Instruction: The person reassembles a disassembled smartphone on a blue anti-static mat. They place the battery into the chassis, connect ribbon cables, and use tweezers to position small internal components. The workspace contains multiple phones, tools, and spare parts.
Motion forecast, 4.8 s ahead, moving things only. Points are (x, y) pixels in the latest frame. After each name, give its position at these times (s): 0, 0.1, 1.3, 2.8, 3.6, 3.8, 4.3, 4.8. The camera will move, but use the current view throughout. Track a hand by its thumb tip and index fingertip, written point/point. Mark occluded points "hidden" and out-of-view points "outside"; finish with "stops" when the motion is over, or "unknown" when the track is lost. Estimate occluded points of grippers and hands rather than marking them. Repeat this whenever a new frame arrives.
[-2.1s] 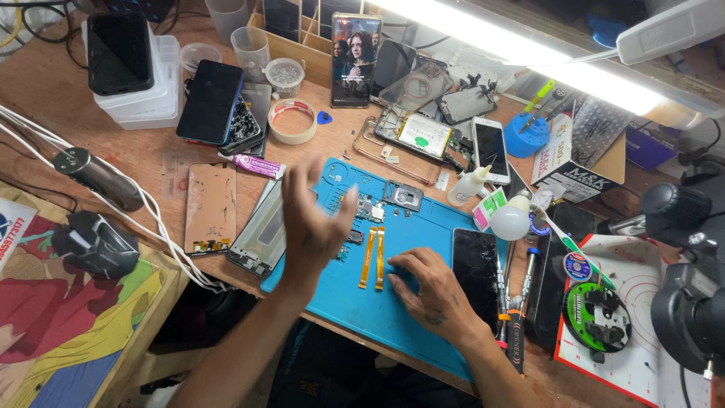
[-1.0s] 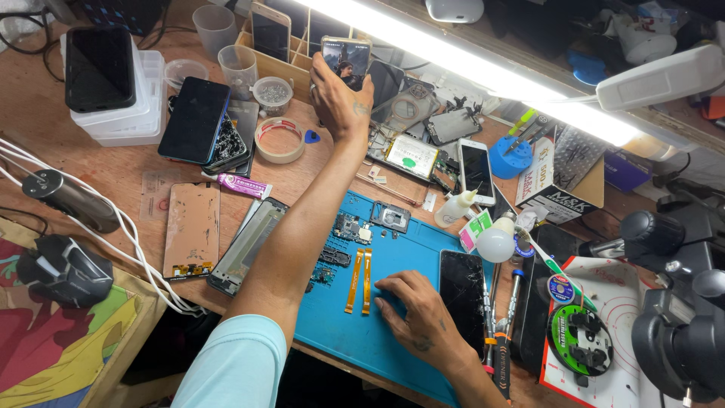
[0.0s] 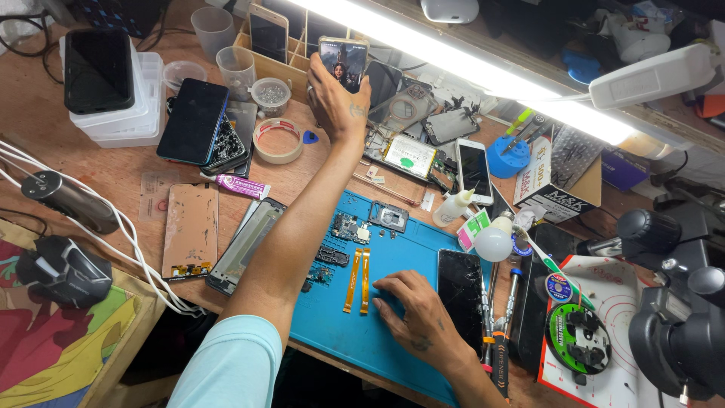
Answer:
black phone chassis: (246, 245) (246, 245) (268, 231) (298, 310) (296, 309) (289, 316) (258, 315) (284, 297)
grey Samsung battery: hidden hidden hidden (269, 223) (269, 223) (269, 223) (277, 218) (317, 218)
left hand: (373, 65)/(308, 32) (372, 65)/(308, 32) (284, 251)/(253, 209) (291, 318)/(285, 285) (286, 323)/(278, 289) (279, 334)/(266, 297) (253, 338)/(233, 297) (270, 324)/(261, 280)
right hand: (374, 305)/(376, 289) (375, 304)/(376, 288) (377, 291)/(377, 275) (396, 291)/(395, 271) (375, 267)/(374, 252) (343, 268)/(345, 250) (281, 241)/(307, 200) (335, 215)/(344, 191)

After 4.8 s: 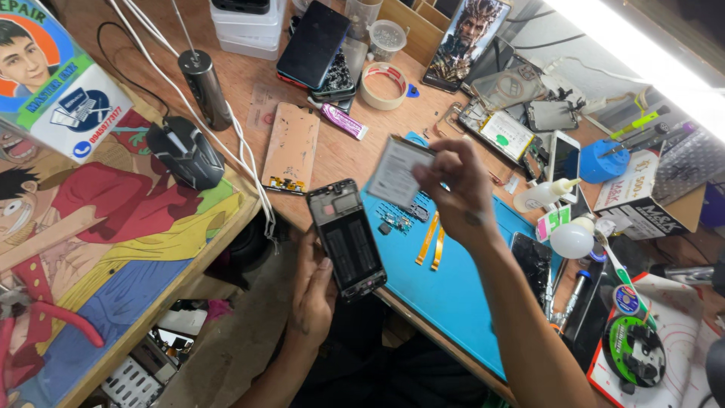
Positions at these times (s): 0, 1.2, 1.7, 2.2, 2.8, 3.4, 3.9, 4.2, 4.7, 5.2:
black phone chassis: (347, 239) (423, 253) (427, 256) (437, 249) (442, 249) (430, 233) (520, 206) (499, 251) (455, 270) (453, 271)
grey Samsung battery: (400, 172) (421, 265) (421, 268) (432, 261) (436, 260) (426, 242) (512, 215) (494, 258) (453, 276) (453, 277)
left hand: (328, 261)/(325, 218) (408, 278)/(402, 230) (406, 275)/(405, 241) (406, 275)/(408, 273) (401, 268)/(413, 268) (398, 265)/(398, 268) (387, 236)/(394, 226) (414, 268)/(420, 259) (410, 272)/(415, 255) (408, 271)/(410, 260)
right hand: (413, 175)/(427, 154) (426, 263)/(439, 242) (439, 258)/(434, 245) (451, 248)/(440, 240) (452, 246)/(443, 236) (430, 269)/(419, 243) (504, 242)/(498, 225) (495, 281)/(491, 262) (451, 296)/(482, 252) (454, 297)/(475, 255)

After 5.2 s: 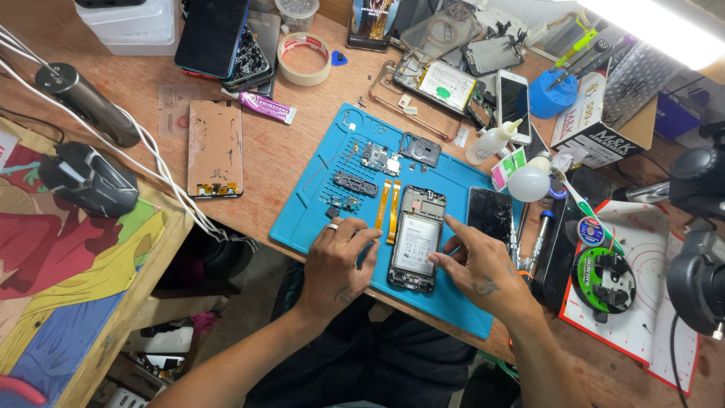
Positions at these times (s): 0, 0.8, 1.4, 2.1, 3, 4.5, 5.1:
small black speaker module: (332, 212) (332, 212) (332, 214) (362, 248) (395, 278) hidden hidden
left hand: (377, 246)/(377, 235) (334, 224)/(335, 216) (327, 218)/(324, 206) (358, 251)/(355, 245) (399, 284)/(394, 272) (402, 277)/(394, 269) (407, 276)/(397, 262)
right hand: (429, 262)/(443, 216) (426, 205)/(432, 185) (456, 196)/(464, 179) (451, 197)/(461, 178) (434, 201)/(442, 184) (429, 204)/(435, 187) (433, 198)/(436, 184)

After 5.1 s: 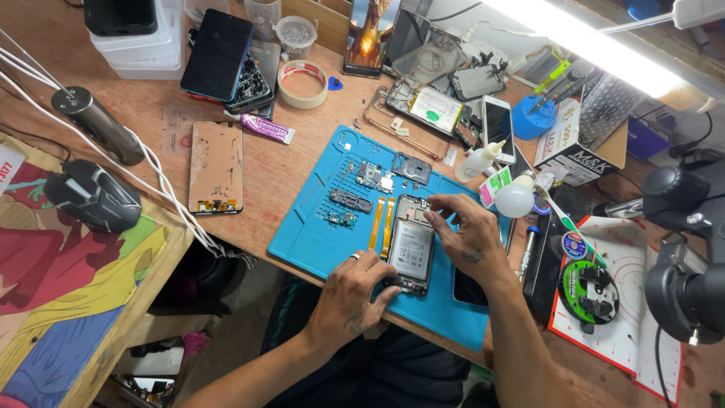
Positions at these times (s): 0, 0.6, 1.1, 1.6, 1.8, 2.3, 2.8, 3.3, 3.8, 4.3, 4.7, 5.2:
small teal charging board: (341, 219) (341, 219) (341, 219) (342, 219) (344, 220) (408, 259) (407, 270) (387, 255) (339, 230) (339, 230) (339, 233) (401, 269)
left hand: (401, 291)/(391, 278) (364, 257)/(361, 249) (332, 228)/(327, 211) (335, 227)/(330, 217) (338, 228)/(335, 217) (393, 266)/(393, 253) (395, 274)/(394, 262) (377, 259)/(375, 249) (331, 237)/(329, 225) (327, 239)/(327, 223) (330, 242)/(326, 231) (386, 272)/(389, 262)
right hand: (424, 215)/(427, 201) (432, 206)/(433, 195) (433, 207)/(436, 196) (432, 209)/(433, 198) (432, 210)/(433, 198) (430, 255)/(429, 231) (445, 190)/(447, 175) (445, 221)/(444, 208) (438, 227)/(438, 214) (441, 228)/(440, 216) (437, 231)/(436, 218) (422, 273)/(418, 247)

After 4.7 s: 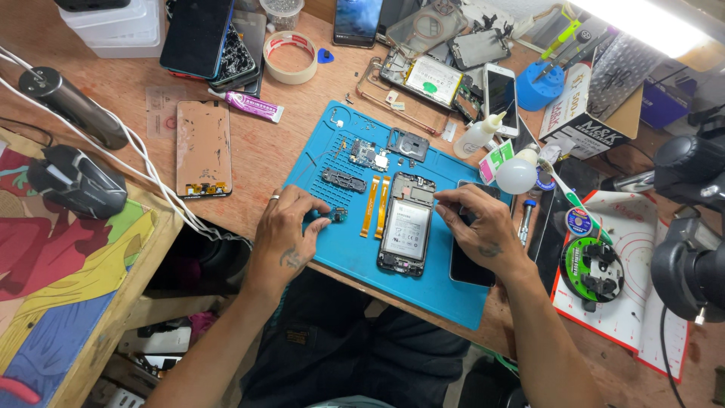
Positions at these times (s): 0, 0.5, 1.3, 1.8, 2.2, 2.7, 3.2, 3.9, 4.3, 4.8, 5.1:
small teal charging board: (333, 214) (394, 248) (397, 263) (395, 263) (395, 264) (403, 266) stops
left hand: (327, 223)/(323, 211) (384, 252)/(386, 242) (386, 257)/(386, 245) (382, 268)/(382, 256) (381, 268)/(382, 257) (391, 276)/(392, 266) (389, 275)/(392, 267) (390, 275)/(392, 266) (394, 279)/(400, 264) (393, 280)/(399, 262) (386, 282)/(391, 264)
right hand: (437, 209)/(436, 196) (420, 253)/(415, 227) (415, 279)/(412, 263) (412, 281)/(407, 266) (410, 281)/(404, 266) (416, 282)/(415, 264) (414, 287)/(410, 271) (410, 286)/(410, 271) (411, 288)/(409, 272) (418, 285)/(415, 266) (416, 285)/(416, 265)

